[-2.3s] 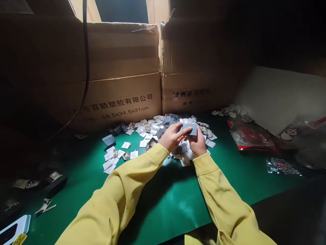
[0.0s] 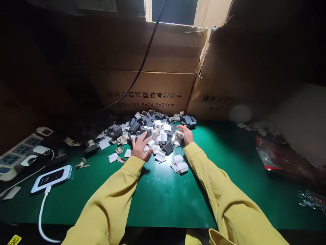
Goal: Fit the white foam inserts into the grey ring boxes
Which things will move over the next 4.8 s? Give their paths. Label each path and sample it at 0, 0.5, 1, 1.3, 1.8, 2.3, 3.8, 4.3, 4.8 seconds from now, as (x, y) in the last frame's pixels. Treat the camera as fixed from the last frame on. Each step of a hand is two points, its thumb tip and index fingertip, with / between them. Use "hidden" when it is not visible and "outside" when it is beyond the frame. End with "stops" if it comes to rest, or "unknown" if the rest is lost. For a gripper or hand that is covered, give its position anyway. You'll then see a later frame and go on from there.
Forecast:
grey ring box: (189, 120) (188, 120) (190, 117) (191, 114) (158, 135) (134, 125) hidden hidden hidden
grey ring box: hidden hidden hidden hidden hidden hidden (187, 136) (174, 143) (196, 126)
left hand: (152, 147)/(150, 137) (164, 144)/(159, 131) (169, 156)/(169, 150) (168, 156)/(171, 143) (160, 139)/(154, 126) (144, 127)/(125, 115) (162, 147)/(164, 140) (172, 155)/(171, 150) (163, 145)/(163, 142)
right hand: (184, 126)/(179, 126) (186, 123)/(193, 115) (191, 118)/(193, 114) (193, 115)/(192, 110) (162, 131)/(158, 126) (162, 134)/(155, 125) (186, 141)/(189, 134) (174, 151)/(177, 142) (196, 132)/(201, 124)

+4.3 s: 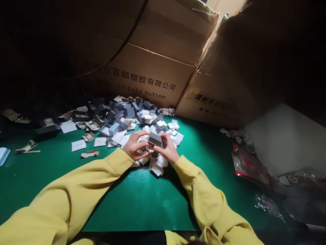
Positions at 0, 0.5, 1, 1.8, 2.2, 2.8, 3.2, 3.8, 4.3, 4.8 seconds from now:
grey ring box: (155, 140) (183, 125) (187, 131) (145, 145) (130, 135) (124, 138) (127, 138) stops
grey ring box: hidden hidden hidden hidden hidden hidden (158, 120) (157, 102) hidden hidden
left hand: (151, 152)/(151, 146) (143, 140)/(144, 136) (144, 140)/(145, 134) (150, 150)/(153, 139) (122, 124)/(134, 132) (125, 124)/(131, 135) (127, 125)/(133, 135) stops
right hand: (154, 148)/(159, 139) (181, 130)/(188, 123) (187, 132)/(192, 126) (152, 141)/(150, 141) (151, 147)/(149, 139) (151, 114)/(153, 115) (154, 123)/(153, 119) (157, 96)/(155, 104) (142, 112)/(137, 106) (142, 115)/(135, 111)

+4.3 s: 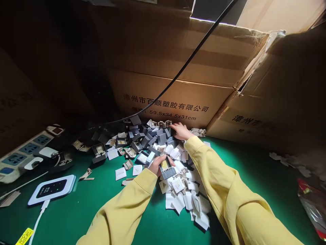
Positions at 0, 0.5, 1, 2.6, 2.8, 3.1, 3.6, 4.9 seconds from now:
pile of white foam inserts and grey boxes: (167, 160) (167, 160) (167, 160) (170, 163) (173, 169) stops
grey ring box: (167, 168) (168, 170) (158, 162) (167, 150) (173, 143) (169, 151) (169, 179) (175, 168)
grey ring box: (171, 140) (170, 141) (149, 144) hidden hidden hidden hidden hidden
left hand: (166, 154)/(172, 164) (168, 157)/(173, 164) (156, 150)/(160, 149) (163, 140)/(166, 144) (169, 134)/(174, 138) (167, 139)/(171, 144) (170, 164)/(174, 169) (170, 165)/(178, 158)
right hand: (174, 134)/(168, 128) (176, 138)/(168, 134) (160, 142)/(148, 142) (192, 140)/(189, 137) (193, 143)/(188, 140) (210, 148)/(201, 144) (197, 168)/(194, 156) (195, 157)/(197, 157)

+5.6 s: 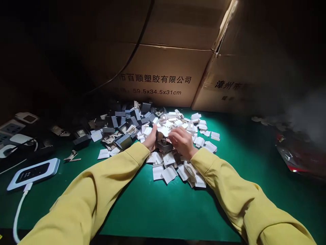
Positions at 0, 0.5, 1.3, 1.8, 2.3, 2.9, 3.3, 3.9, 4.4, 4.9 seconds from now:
grey ring box: (164, 142) (165, 138) (168, 137) (168, 138) (166, 136) (155, 129) (156, 129) (160, 132) (165, 137) (166, 139)
white foam insert: hidden hidden hidden hidden hidden hidden (174, 138) (166, 134) stops
left hand: (158, 124)/(168, 131) (160, 127)/(162, 127) (165, 132)/(166, 128) (168, 134)/(167, 133) (167, 131)/(167, 129) (151, 123)/(162, 122) (151, 123)/(161, 122) (160, 128)/(164, 126) (165, 134)/(167, 130) (168, 138)/(169, 133)
right hand: (171, 135)/(169, 137) (166, 143)/(163, 143) (167, 139)/(166, 139) (166, 141)/(171, 142) (172, 137)/(170, 138) (169, 139)/(171, 142) (172, 139)/(173, 140) (170, 140)/(163, 137) (174, 134)/(170, 130) (171, 136)/(166, 134)

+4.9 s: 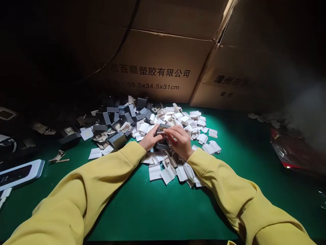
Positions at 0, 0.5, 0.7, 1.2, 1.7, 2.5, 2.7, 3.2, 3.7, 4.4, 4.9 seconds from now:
grey ring box: (162, 137) (163, 136) (164, 136) (163, 137) (163, 138) (160, 136) (158, 138) (158, 144) (158, 145) (148, 132) (152, 135)
white foam insert: hidden hidden hidden hidden hidden (179, 139) (177, 136) (175, 131) (174, 128) (165, 127) (165, 129)
left hand: (164, 136)/(165, 131) (166, 137)/(166, 130) (167, 138)/(168, 130) (167, 135)/(165, 134) (167, 136)/(165, 136) (161, 128)/(162, 129) (161, 129)/(163, 131) (161, 136)/(168, 137) (164, 136)/(168, 136) (148, 122)/(155, 123) (154, 126)/(159, 127)
right hand: (168, 135)/(162, 132) (168, 134)/(162, 132) (170, 135)/(164, 134) (170, 132)/(166, 130) (170, 135)/(166, 131) (179, 144)/(179, 139) (178, 138)/(177, 136) (174, 123)/(171, 126) (177, 123)/(174, 121) (165, 134)/(163, 123) (168, 134)/(164, 123)

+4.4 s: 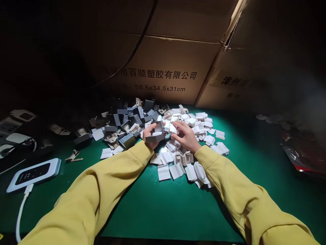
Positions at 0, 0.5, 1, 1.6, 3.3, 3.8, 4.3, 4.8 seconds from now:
grey ring box: (156, 133) (160, 136) (160, 136) (162, 138) (164, 135) (162, 131) stops
left hand: (156, 123)/(163, 124) (162, 127)/(167, 128) (163, 127)/(168, 128) (165, 129)/(170, 130) (167, 129)/(166, 122) (170, 132)/(166, 128) (168, 132)/(163, 127) (167, 131)/(163, 127)
right hand: (172, 135)/(171, 123) (175, 134)/(172, 124) (175, 136)/(172, 122) (174, 135)/(173, 125) (177, 130)/(177, 119) (170, 137)/(168, 126) (169, 139)/(164, 128) (167, 140)/(163, 128)

